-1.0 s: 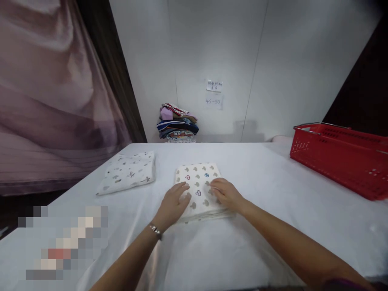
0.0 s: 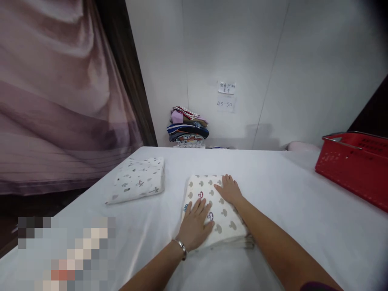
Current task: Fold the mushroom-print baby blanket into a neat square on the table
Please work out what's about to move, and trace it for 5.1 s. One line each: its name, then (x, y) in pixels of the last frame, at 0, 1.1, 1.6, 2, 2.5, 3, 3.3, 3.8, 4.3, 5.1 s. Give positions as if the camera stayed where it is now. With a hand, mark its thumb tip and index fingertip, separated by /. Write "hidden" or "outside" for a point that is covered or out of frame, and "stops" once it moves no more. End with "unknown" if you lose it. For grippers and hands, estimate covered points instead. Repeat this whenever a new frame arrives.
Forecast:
mushroom-print baby blanket: (216, 208) (210, 210) (211, 209) (212, 209) (213, 208) (213, 208) (198, 208) (197, 208) (196, 205) (199, 205)
left hand: (211, 219)/(211, 203) (198, 169)/(196, 176) (206, 185)/(203, 176) (208, 192)/(206, 180) (200, 191)/(194, 179) unknown

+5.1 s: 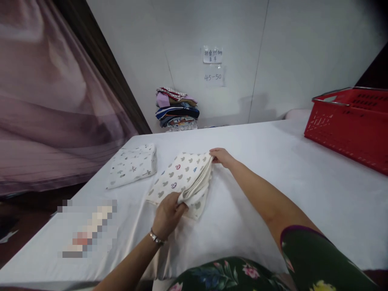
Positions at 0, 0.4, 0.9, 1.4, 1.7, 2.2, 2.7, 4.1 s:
left hand: (182, 205)/(185, 203) (187, 212)/(192, 203) (192, 213)/(193, 203) (195, 211)/(195, 199) (197, 209)/(197, 194) (191, 204)/(193, 199) (195, 215)/(195, 196) (192, 214)/(192, 201)
right hand: (209, 154)/(209, 152) (212, 164)/(212, 162) (212, 162)/(210, 160) (211, 163)/(210, 163) (210, 162)/(209, 160) (210, 161)/(209, 158) (215, 164)/(217, 165) (193, 211)/(192, 211)

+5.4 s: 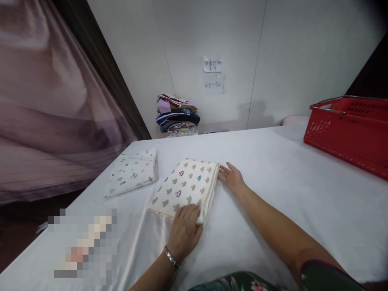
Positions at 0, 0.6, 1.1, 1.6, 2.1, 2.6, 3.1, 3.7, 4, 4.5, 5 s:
left hand: (197, 223)/(202, 213) (199, 229)/(203, 212) (154, 216)/(152, 202) (152, 209)/(156, 199) (151, 210)/(156, 200) (155, 211)/(159, 198) (153, 210)/(160, 196) (176, 208)/(179, 194) (180, 209)/(182, 194) (180, 208)/(181, 194) (179, 193)/(178, 184)
right hand: (227, 165)/(224, 165) (216, 170)/(214, 166) (186, 225)/(181, 205) (194, 218)/(182, 208) (194, 214)/(184, 210) (198, 222)/(183, 217) (195, 222)/(181, 215) (195, 219)/(186, 208) (217, 165)/(217, 166) (209, 165)/(211, 165) (208, 167)/(209, 168)

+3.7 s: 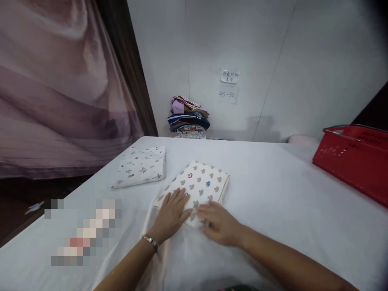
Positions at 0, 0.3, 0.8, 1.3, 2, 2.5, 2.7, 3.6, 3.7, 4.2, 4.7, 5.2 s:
mushroom-print baby blanket: (198, 188) (198, 191) (196, 190) (198, 193) (196, 197) (196, 196) (196, 195) (199, 194) stops
left hand: (186, 209)/(189, 195) (189, 210)/(191, 196) (188, 210)/(190, 196) (189, 193)/(188, 184) (193, 185)/(187, 174) (193, 185)/(188, 175) (194, 185)/(189, 175) (206, 217)/(204, 219) (206, 218)/(205, 220) (202, 210)/(204, 204) (201, 211)/(205, 202) (200, 214)/(203, 201)
right hand: (206, 223)/(198, 210) (228, 171)/(227, 173) (219, 170)/(221, 171) (218, 172)/(218, 173) (190, 174)/(190, 163) (194, 171)/(194, 165) (209, 174)/(207, 167) (224, 212)/(218, 212) (224, 214)/(218, 215) (214, 216)/(212, 214) (215, 218)/(214, 219) (215, 220)/(213, 220)

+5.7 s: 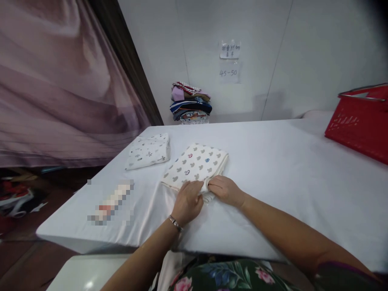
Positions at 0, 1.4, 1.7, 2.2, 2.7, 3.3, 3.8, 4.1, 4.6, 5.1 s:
mushroom-print baby blanket: (196, 167) (194, 168) (195, 168) (195, 168) (192, 169) (196, 174) (196, 175) (195, 174) (196, 174) (193, 158)
left hand: (199, 196)/(206, 183) (197, 176)/(196, 179) (201, 192)/(207, 187) (201, 196)/(209, 188) (210, 209)/(214, 193) (188, 174)/(181, 166) (186, 175)/(182, 166) (186, 175)/(181, 167) (179, 166)/(175, 167) (175, 160)/(172, 162)
right hand: (212, 189)/(208, 191) (225, 156)/(223, 151) (226, 153)/(222, 151) (227, 156)/(222, 154) (212, 163)/(213, 153) (201, 165)/(205, 155) (188, 155)/(192, 147) (194, 150)/(198, 145) (212, 155)/(217, 154) (210, 140)/(213, 136)

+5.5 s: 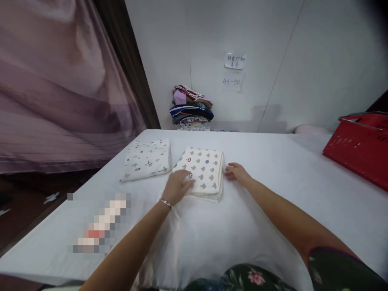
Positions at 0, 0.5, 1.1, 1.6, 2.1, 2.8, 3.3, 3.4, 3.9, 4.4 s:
mushroom-print baby blanket: (200, 171) (199, 171) (198, 171) (198, 170) (199, 170) (202, 159) (203, 158) (216, 161) (227, 201) (227, 201)
left hand: (193, 180)/(191, 174) (210, 187)/(211, 185) (210, 187)/(212, 179) (206, 188)/(209, 185) (207, 197)/(213, 178) (195, 165)/(195, 151) (190, 147)/(185, 134) (190, 146)/(187, 135) (199, 177)/(197, 176) (202, 172)/(202, 171)
right hand: (226, 167)/(227, 164) (220, 190)/(219, 194) (216, 191)/(219, 194) (216, 191)/(220, 194) (218, 188)/(222, 194) (219, 165)/(220, 148) (238, 150)/(235, 140) (255, 141)/(252, 126) (237, 166)/(237, 162) (237, 167)/(236, 167)

